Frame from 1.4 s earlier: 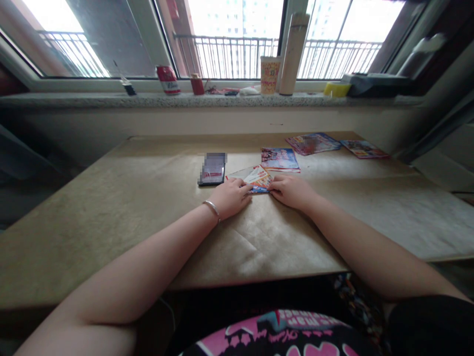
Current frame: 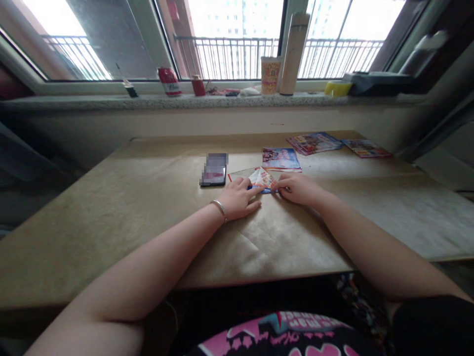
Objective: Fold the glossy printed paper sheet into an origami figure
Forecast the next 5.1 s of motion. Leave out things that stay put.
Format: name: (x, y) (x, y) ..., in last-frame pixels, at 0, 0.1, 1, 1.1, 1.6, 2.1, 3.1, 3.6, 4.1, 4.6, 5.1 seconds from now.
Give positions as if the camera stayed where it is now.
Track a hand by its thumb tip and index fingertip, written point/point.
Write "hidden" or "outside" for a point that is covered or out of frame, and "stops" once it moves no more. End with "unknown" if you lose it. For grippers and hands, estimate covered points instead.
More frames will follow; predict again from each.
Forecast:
left hand: (261, 204)/(263, 189) (261, 203)/(263, 189) (261, 204)/(263, 189) (261, 204)/(263, 189) (261, 203)/(263, 189) (261, 204)/(263, 189) (259, 207)/(263, 192) (253, 205)/(257, 196) (248, 200)/(250, 199) (240, 197)/(237, 204) (240, 196)/(234, 201)
right hand: (280, 189)/(271, 192) (281, 189)/(270, 192) (293, 188)/(283, 193) (296, 187)/(286, 193) (284, 188)/(273, 192) (276, 193)/(266, 195) stops

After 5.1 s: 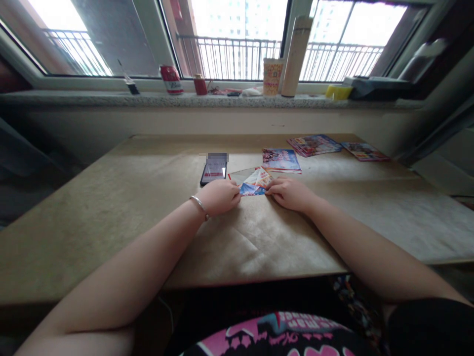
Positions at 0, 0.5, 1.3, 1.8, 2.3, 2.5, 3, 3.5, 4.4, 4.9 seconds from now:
left hand: (240, 195)/(234, 201) (251, 197)/(253, 193) (257, 196)/(253, 195) (256, 195)/(252, 197) (255, 196)/(252, 197) (255, 196)/(251, 197) (253, 194)/(252, 196) (256, 196)/(254, 196) (248, 198)/(247, 199) (245, 200)/(244, 201)
right hand: (274, 194)/(266, 198) (269, 195)/(266, 195) (262, 194)/(261, 194) (271, 194)/(270, 195) (285, 191)/(284, 192) (287, 191)/(287, 192) (275, 191)/(275, 189) (266, 196)/(265, 197) (278, 199)/(276, 201) (282, 201)/(284, 201)

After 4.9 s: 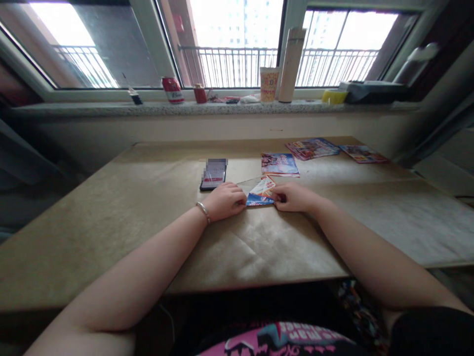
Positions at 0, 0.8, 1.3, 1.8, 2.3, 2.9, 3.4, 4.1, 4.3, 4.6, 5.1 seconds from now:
folded glossy printed paper: (259, 192) (259, 189) (259, 189) (259, 189) (262, 191) (265, 193) (267, 193) (271, 193) (272, 193) (265, 194) (267, 194)
left hand: (243, 204)/(242, 205) (248, 206)/(252, 200) (247, 198)/(249, 188) (247, 202)/(248, 201) (250, 208)/(258, 198) (252, 215)/(260, 199) (250, 212)/(259, 196) (252, 213)/(260, 201) (253, 216)/(261, 202) (256, 217)/(263, 202) (252, 211)/(259, 205)
right hand: (280, 204)/(282, 204) (276, 193)/(267, 195) (272, 197)/(267, 194) (276, 204)/(266, 196) (274, 202)/(272, 204) (270, 189)/(272, 194) (273, 190)/(274, 193) (279, 192)/(279, 194) (281, 187)/(281, 187) (266, 196)/(266, 198) (268, 197)/(272, 198)

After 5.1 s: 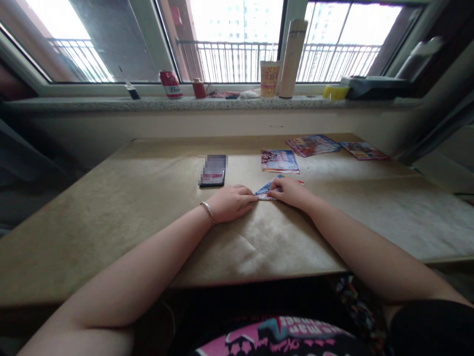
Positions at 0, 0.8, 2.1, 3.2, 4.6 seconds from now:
right hand: (268, 193)/(271, 195) (270, 190)/(273, 193) (267, 191)/(271, 192) (267, 190)/(271, 192) (265, 195)/(260, 191)

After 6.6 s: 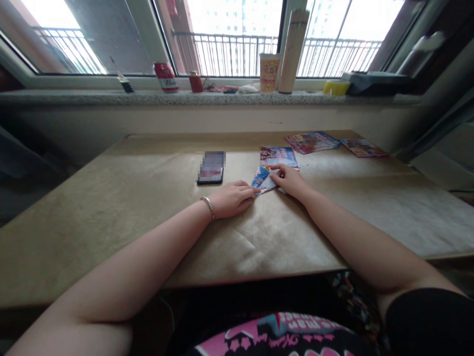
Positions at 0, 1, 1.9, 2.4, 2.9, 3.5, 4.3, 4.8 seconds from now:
left hand: (251, 202)/(258, 200) (252, 203)/(256, 200) (251, 203)/(256, 201) (251, 203)/(256, 201) (251, 204)/(256, 201) (255, 203)/(261, 195) (246, 201)/(249, 204) (243, 200)/(245, 205)
right hand: (271, 176)/(270, 170) (265, 194)/(260, 196) (287, 182)/(281, 187) (293, 180)/(285, 185) (294, 179)/(286, 185) (271, 190)/(262, 193) stops

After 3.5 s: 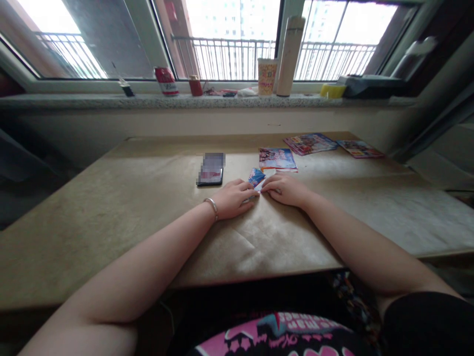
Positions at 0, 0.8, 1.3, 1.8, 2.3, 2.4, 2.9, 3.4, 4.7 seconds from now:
left hand: (254, 204)/(259, 196) (246, 202)/(248, 205) (242, 202)/(245, 206) (241, 201)/(247, 202) (244, 200)/(245, 206) (243, 200)/(243, 207) (242, 197)/(240, 208) (242, 197)/(241, 208) (247, 202)/(252, 189)
right hand: (270, 191)/(261, 195) (270, 192)/(262, 196) (271, 192)/(262, 195) (269, 193)/(261, 194) (268, 196)/(257, 198) (270, 195)/(260, 198) (286, 186)/(276, 191) (283, 180)/(279, 180) (268, 190)/(260, 189)

